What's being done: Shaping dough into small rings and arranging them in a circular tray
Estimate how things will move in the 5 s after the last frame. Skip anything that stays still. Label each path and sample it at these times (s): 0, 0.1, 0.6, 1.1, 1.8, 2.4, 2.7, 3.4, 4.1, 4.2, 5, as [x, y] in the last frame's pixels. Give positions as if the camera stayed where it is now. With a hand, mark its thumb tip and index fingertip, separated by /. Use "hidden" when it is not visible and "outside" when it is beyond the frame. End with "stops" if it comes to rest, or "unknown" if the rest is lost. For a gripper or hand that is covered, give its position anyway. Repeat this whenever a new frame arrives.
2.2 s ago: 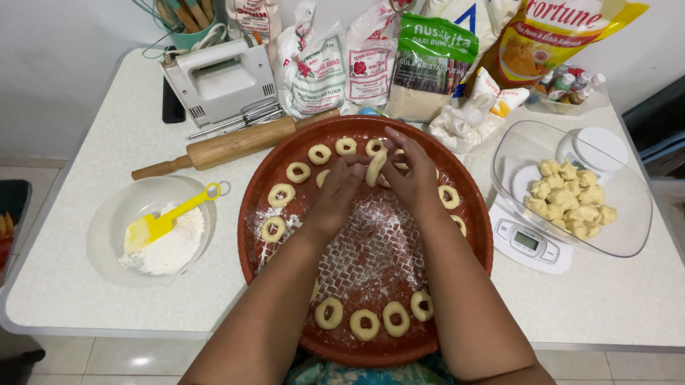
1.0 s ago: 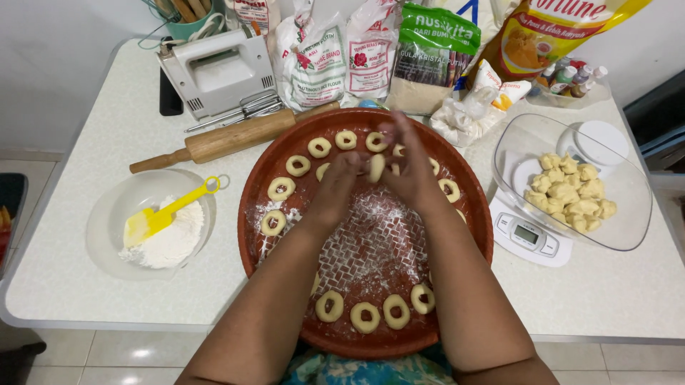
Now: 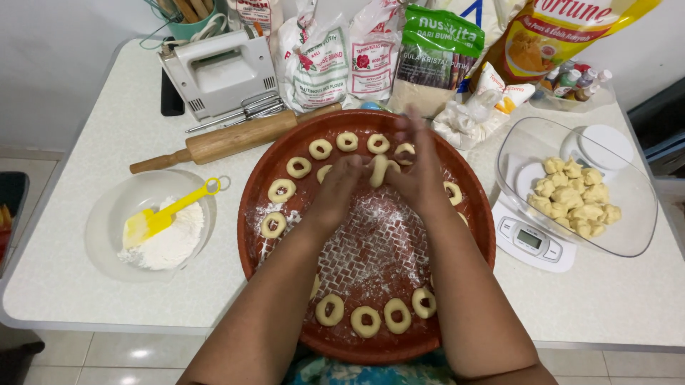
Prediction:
left hand: [359, 157]/[376, 160] [345, 153]/[369, 150] [358, 161]/[373, 162] [348, 157]/[365, 150] [352, 154]/[377, 155] [356, 156]/[375, 166] [355, 160]/[373, 174] [359, 159]/[376, 176] [361, 162]/[376, 173] [352, 154]/[369, 166] [356, 153]/[372, 167]
right hand: [380, 165]/[413, 105] [366, 181]/[380, 124] [376, 156]/[425, 109] [362, 185]/[378, 126] [366, 186]/[381, 126] [380, 167]/[409, 108] [389, 159]/[429, 108] [382, 158]/[430, 107] [391, 159]/[435, 110] [379, 175]/[404, 112] [368, 171]/[390, 111]

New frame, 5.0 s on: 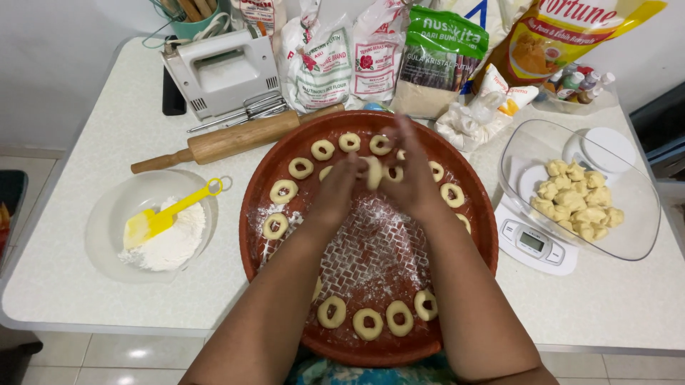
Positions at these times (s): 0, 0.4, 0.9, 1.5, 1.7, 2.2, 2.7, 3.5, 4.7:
pale dough ring: [374, 173] [368, 177] [367, 175] [382, 171] [378, 167] [377, 173] [371, 175] [376, 171] [439, 222]
left hand: [358, 155]/[374, 169] [359, 151]/[381, 164] [361, 146]/[384, 164] [388, 179]/[383, 183] [372, 164]/[378, 169] [372, 165]/[381, 175] [358, 161]/[364, 166] [367, 161]/[367, 151] [353, 157]/[351, 141]
right hand: [370, 173]/[392, 113] [369, 180]/[392, 123] [373, 177]/[377, 131] [385, 166]/[383, 157] [386, 162]/[384, 155] [374, 183]/[369, 155] [370, 177]/[369, 168] [386, 159]/[381, 159] [439, 214]/[439, 209]

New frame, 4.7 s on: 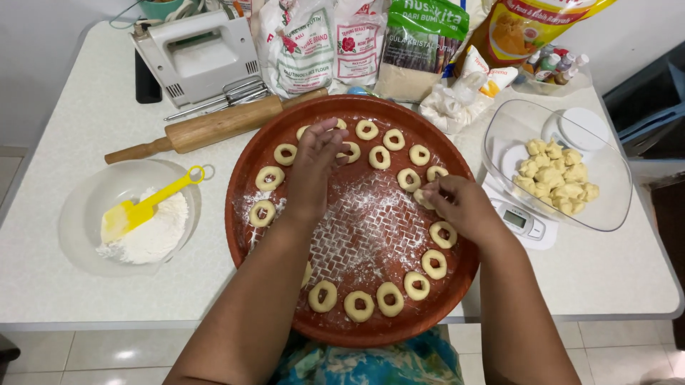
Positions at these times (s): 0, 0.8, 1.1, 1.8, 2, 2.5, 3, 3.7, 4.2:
pale dough ring: [425, 198] [418, 210] [418, 210] [418, 210] [418, 210] [418, 210] [418, 210] [418, 210] hidden
pale dough piece: hidden hidden hidden hidden [536, 164] [561, 124] [373, 127] [353, 147] [359, 150]
left hand: [337, 137]/[334, 122] [335, 138]/[333, 122] [335, 137]/[331, 121] [321, 134]/[321, 122] [320, 134]/[320, 122] [325, 135]/[328, 124] [332, 139]/[342, 122] [354, 153]/[350, 140] [354, 156]/[346, 139]
right hand: [424, 194]/[424, 189] [435, 206]/[425, 198] [433, 201]/[428, 194] [527, 174]/[526, 170] [533, 166]/[534, 160] [577, 118]/[577, 109] [382, 127]/[387, 98] [354, 158]/[354, 135] [362, 148]/[359, 132]

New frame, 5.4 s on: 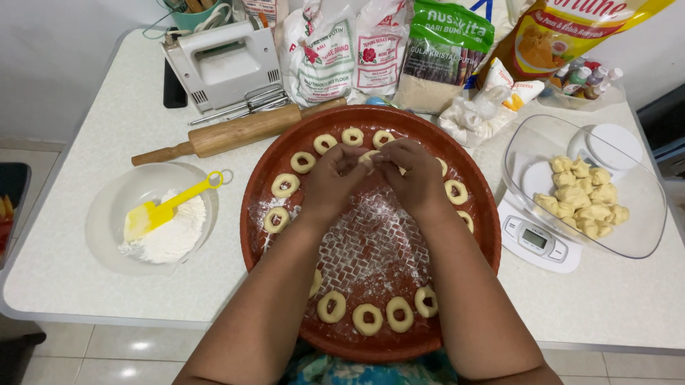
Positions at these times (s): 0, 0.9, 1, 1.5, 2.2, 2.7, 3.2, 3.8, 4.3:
pale dough piece: [368, 159] [364, 160] [354, 160] [366, 160] [361, 163] [372, 161] stops
left hand: [368, 160]/[368, 150] [362, 161]/[358, 154] [354, 156]/[349, 153] [370, 163]/[363, 154] [366, 164]/[362, 148] [364, 159]/[367, 153] [370, 165]/[361, 143] [368, 163]/[371, 147] [363, 156]/[363, 145]
right hand: [378, 162]/[374, 155] [367, 164]/[360, 150] [360, 174]/[356, 154] [370, 161]/[366, 143] [368, 165]/[362, 156] [377, 163]/[374, 154] [372, 163]/[375, 151] [366, 169]/[371, 145] [378, 154]/[383, 128]

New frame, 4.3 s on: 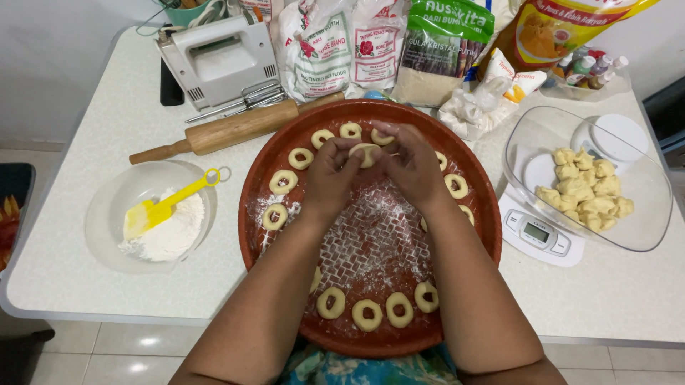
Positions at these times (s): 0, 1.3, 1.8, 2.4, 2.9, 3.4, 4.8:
right hand: [375, 150]/[380, 123] [365, 171]/[357, 156] [364, 160]/[358, 150] [367, 158]/[364, 144] [372, 150]/[370, 146] [392, 140]/[380, 125] [372, 152]/[381, 145]

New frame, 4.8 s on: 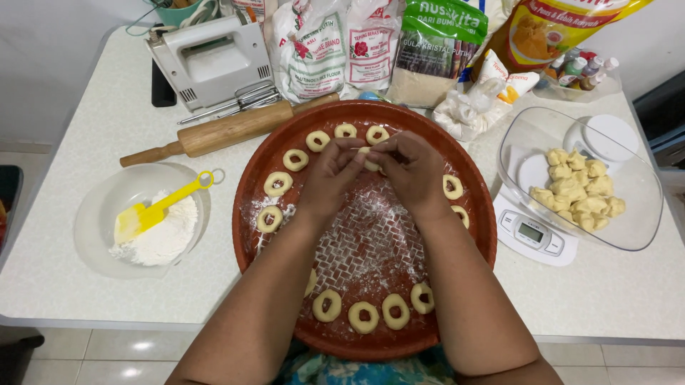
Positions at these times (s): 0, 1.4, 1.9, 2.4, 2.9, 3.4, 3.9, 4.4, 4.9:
left hand: [362, 154]/[363, 138] [358, 150]/[369, 135] [349, 144]/[359, 137] [359, 151]/[371, 138] [364, 154]/[365, 139] [360, 148]/[362, 140] [364, 150]/[372, 152] [372, 158]/[375, 157] [378, 162]/[374, 154]
right hand: [366, 153]/[375, 146] [368, 154]/[376, 122] [370, 158]/[372, 131] [364, 159]/[377, 119] [390, 136]/[380, 124] [362, 158]/[366, 132] [363, 165]/[369, 143] [368, 157]/[370, 151] [372, 161]/[371, 148]

